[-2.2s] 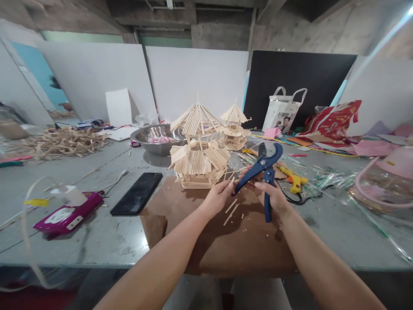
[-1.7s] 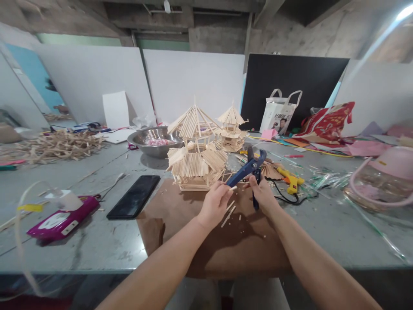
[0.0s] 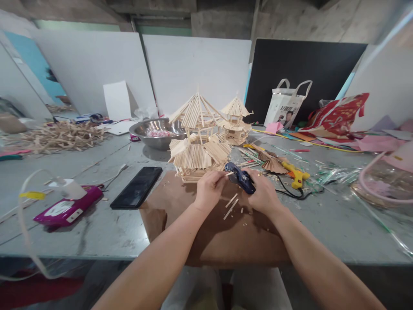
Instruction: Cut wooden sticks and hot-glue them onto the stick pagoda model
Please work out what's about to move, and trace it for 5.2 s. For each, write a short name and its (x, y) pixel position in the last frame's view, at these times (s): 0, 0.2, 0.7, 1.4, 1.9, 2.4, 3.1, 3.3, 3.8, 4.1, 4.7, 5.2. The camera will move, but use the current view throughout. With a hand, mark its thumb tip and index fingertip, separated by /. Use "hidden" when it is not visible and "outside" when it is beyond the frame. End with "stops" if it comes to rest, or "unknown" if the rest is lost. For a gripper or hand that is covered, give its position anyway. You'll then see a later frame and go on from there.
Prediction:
blue-handled cutter: (241, 177) (240, 177) (239, 178) (239, 178) (238, 179) (247, 174) (247, 184) (253, 196) stops
short wooden stick: (228, 174) (227, 174) (227, 175) (225, 174) (226, 175) (231, 177) (235, 187) (237, 184) (237, 182) (201, 149) (197, 130) (197, 129)
left hand: (226, 177)/(229, 177) (225, 177)/(227, 178) (223, 178)/(225, 181) (223, 178)/(224, 182) (227, 179)/(228, 181) (230, 177)/(231, 186) (237, 191)/(232, 199) (237, 187)/(237, 193) (236, 186)/(238, 186) (205, 152)/(204, 156) (198, 130)/(197, 135) (198, 129)/(198, 132)
right hand: (245, 191)/(240, 172) (245, 191)/(239, 172) (243, 192)/(239, 174) (243, 191)/(241, 175) (243, 189)/(240, 178) (248, 185)/(253, 169) (239, 184)/(235, 183) (242, 179)/(240, 180) (243, 178)/(242, 176) (244, 179)/(242, 176) (243, 179)/(241, 179) (243, 180)/(241, 180)

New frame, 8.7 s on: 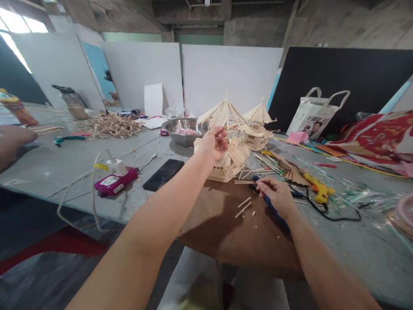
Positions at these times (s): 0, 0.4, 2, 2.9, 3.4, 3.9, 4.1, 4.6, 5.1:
yellow hot glue gun: (321, 189) (321, 189) hidden (274, 170) (274, 170) (276, 170) (274, 171) (271, 172) (276, 172)
short wooden stick: (227, 127) (225, 128) (241, 171) (251, 177) (252, 179) (252, 178) (250, 177) (248, 177) (240, 173)
left hand: (224, 129)/(224, 130) (225, 131)/(223, 134) (243, 178)/(244, 180) (246, 178)/(245, 181) (249, 179)/(246, 181) (253, 183)/(252, 181) (251, 180)/(252, 182) (248, 177)/(247, 180) (242, 176)/(243, 176)

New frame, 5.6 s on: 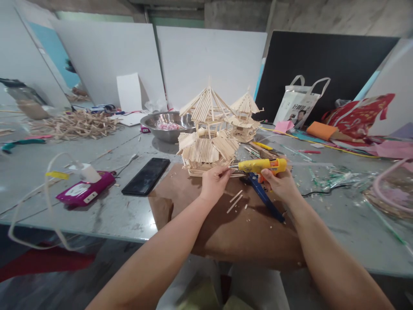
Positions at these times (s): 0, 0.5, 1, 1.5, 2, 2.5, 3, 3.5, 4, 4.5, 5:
yellow hot glue gun: (265, 166) (265, 166) (266, 165) (269, 163) (267, 163) (267, 163) (267, 163) (295, 162) (291, 167) (288, 173) (288, 173)
right hand: (260, 170)/(262, 180) (260, 169)/(263, 180) (260, 169)/(264, 181) (265, 167)/(266, 176) (264, 168)/(266, 177) (263, 167)/(266, 177) (264, 166)/(267, 177) (291, 158)/(291, 163) (290, 162)/(287, 170) unknown

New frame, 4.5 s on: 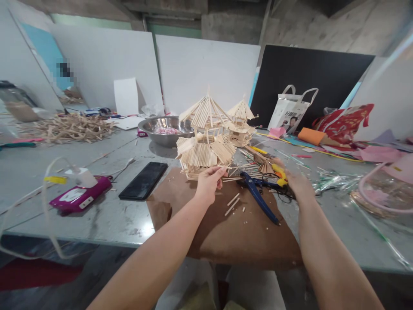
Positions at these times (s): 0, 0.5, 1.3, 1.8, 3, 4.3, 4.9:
short wooden stick: (228, 168) (235, 171) (238, 175) (239, 172) (209, 124) stops
left hand: (226, 168)/(225, 171) (230, 171)/(230, 173) (236, 175)/(235, 177) (236, 175)/(234, 175) (203, 134)/(204, 136) (207, 130)/(204, 134) (203, 132)/(202, 135)

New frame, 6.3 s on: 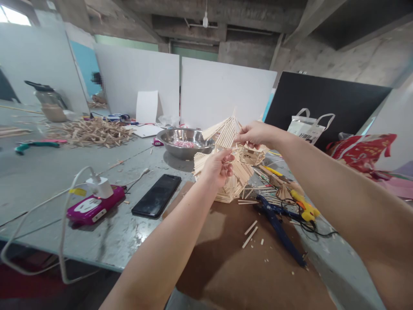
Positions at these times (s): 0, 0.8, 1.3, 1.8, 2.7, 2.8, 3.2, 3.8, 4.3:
long wooden stick: hidden hidden hidden hidden hidden hidden (246, 187) (252, 191) (224, 189)
left hand: (233, 150)/(228, 154) (234, 159)/(231, 163) (255, 219)/(254, 223) (246, 226)/(248, 226) (244, 218)/(245, 220) (245, 219)/(245, 220) (248, 219)/(247, 221) (247, 190)/(246, 182) (232, 172)/(230, 171)
right hand: (234, 142)/(240, 144) (257, 161)/(262, 165) (269, 210)/(268, 212) (271, 210)/(268, 211) (257, 188)/(253, 187) (254, 188)/(251, 188) (254, 191)/(252, 191) (257, 174)/(257, 173) (229, 163)/(230, 164)

